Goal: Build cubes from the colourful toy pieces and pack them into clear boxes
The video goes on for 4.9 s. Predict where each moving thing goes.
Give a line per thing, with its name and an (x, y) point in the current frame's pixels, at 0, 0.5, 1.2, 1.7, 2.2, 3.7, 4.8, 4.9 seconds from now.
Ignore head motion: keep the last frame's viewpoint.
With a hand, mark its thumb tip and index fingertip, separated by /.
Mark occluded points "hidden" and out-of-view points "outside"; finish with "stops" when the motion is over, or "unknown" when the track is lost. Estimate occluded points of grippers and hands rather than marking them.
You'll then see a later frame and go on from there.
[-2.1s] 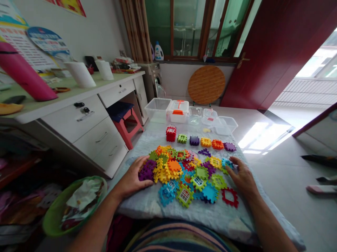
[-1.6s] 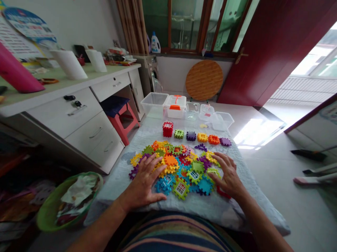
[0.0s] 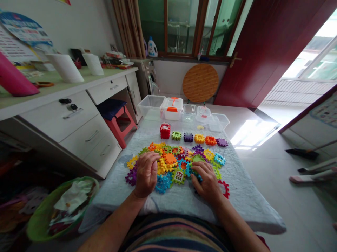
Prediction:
orange solid square tile: (170, 159) (170, 159) (169, 158) (186, 147) (211, 138) stops
yellow frame tile: (209, 155) (209, 155) (209, 155) (209, 155) (209, 155) (210, 154) (206, 138) (201, 135)
left hand: (154, 164)/(160, 158) (157, 163)/(160, 158) (144, 144)/(145, 144) (147, 149)/(147, 147) stops
right hand: (193, 175)/(190, 170) (194, 175)/(190, 170) (175, 164)/(168, 151) (185, 154)/(181, 141) (211, 143)/(208, 135) (209, 155)/(208, 146) (205, 144)/(203, 134) (203, 141)/(199, 131)

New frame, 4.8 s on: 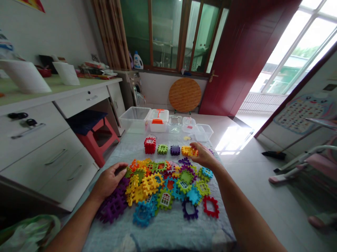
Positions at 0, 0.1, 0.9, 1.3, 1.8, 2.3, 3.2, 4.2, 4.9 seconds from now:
green solid square tile: (186, 177) (186, 177) (186, 177) (185, 176) (188, 168) (190, 172) (189, 167) (162, 148) (162, 148)
right hand: (192, 157)/(189, 147) (190, 153)/(185, 143) (193, 151)/(189, 141) (187, 185)/(188, 174) (194, 164)/(190, 165) (189, 176)/(189, 166) (188, 173)/(185, 159) (164, 150)/(163, 137) (188, 195)/(181, 180)

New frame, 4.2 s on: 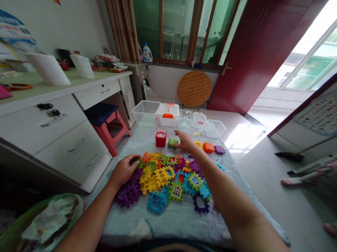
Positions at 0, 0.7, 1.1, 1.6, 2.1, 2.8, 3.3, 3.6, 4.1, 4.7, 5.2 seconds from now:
green tile with white window: (195, 181) (195, 179) (194, 182) (216, 170) (215, 181) (216, 180) (199, 171) (207, 170) (202, 179) (183, 163) (180, 163)
left hand: (140, 161)/(140, 157) (140, 162)/(140, 158) (140, 162)/(140, 158) (140, 162)/(140, 158) (140, 162)/(140, 158) (140, 162)/(140, 158) (140, 162)/(141, 158) (140, 161)/(140, 158) (140, 161)/(140, 158) (135, 157)/(136, 155) (154, 162)/(156, 156)
right hand: (175, 145)/(174, 132) (199, 190)/(192, 175) (198, 192)/(191, 174) (214, 174)/(216, 163) (218, 191)/(212, 174) (214, 188)/(211, 174) (198, 178)/(195, 173) (203, 173)/(206, 162) (197, 181)/(202, 174) (181, 170)/(182, 158) (210, 160)/(209, 153)

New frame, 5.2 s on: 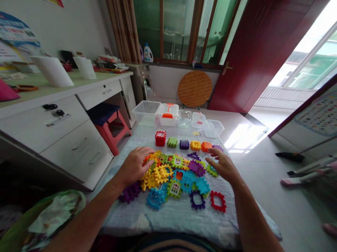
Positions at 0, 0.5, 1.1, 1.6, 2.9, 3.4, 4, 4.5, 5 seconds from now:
green tile with white window: (177, 161) (179, 161) (169, 156) (147, 141) (150, 142) stops
blue window tile: (216, 167) (216, 166) (217, 166) (217, 166) (217, 165) (196, 164) (188, 166) stops
blue solid square tile: (202, 185) (202, 185) (202, 185) (202, 185) (202, 185) (202, 185) (202, 185) (204, 185) (209, 178)
left hand: (152, 160)/(155, 154) (175, 166)/(183, 160) (165, 161)/(173, 150) (145, 146)/(150, 139) (147, 146)/(149, 134) (138, 158)/(138, 155) (136, 159)/(136, 157) stops
right hand: (207, 158)/(207, 152) (219, 169)/(216, 159) (216, 170)/(216, 160) (215, 169)/(215, 161) (215, 168)/(216, 160) (197, 170)/(196, 159) (204, 185)/(200, 175) (204, 190)/(200, 181) (212, 172)/(214, 183)

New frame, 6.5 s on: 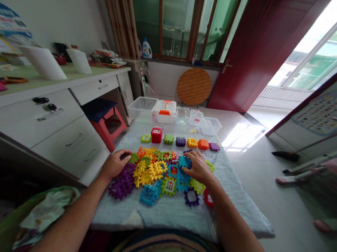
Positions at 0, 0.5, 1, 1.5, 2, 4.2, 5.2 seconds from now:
blue solid square tile: (185, 163) (185, 163) (185, 162) (179, 165) (178, 165) hidden (134, 138)
left hand: (131, 156)/(132, 154) (130, 154)/(132, 154) (124, 150)/(125, 148) (176, 173)/(181, 159) (175, 172)/(175, 162) unknown
right hand: (184, 169)/(183, 156) (185, 169)/(183, 155) (185, 168)/(183, 152) (179, 172)/(180, 152) (179, 173)/(179, 153) (216, 153)/(220, 144) (192, 172)/(192, 160)

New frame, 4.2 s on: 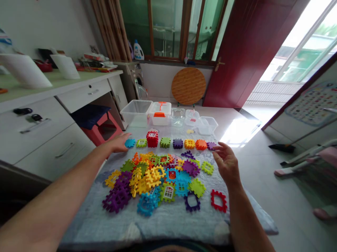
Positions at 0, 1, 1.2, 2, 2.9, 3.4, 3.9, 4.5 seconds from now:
purple solid square tile: (191, 168) (192, 168) (192, 168) (192, 161) (191, 170) (198, 170) stops
right hand: (214, 153)/(217, 144) (191, 175)/(190, 162) (193, 174)/(190, 164) (198, 164)/(195, 165) (194, 170)/(190, 161) (198, 166)/(199, 164) (199, 170)/(199, 159) (194, 174)/(195, 160)

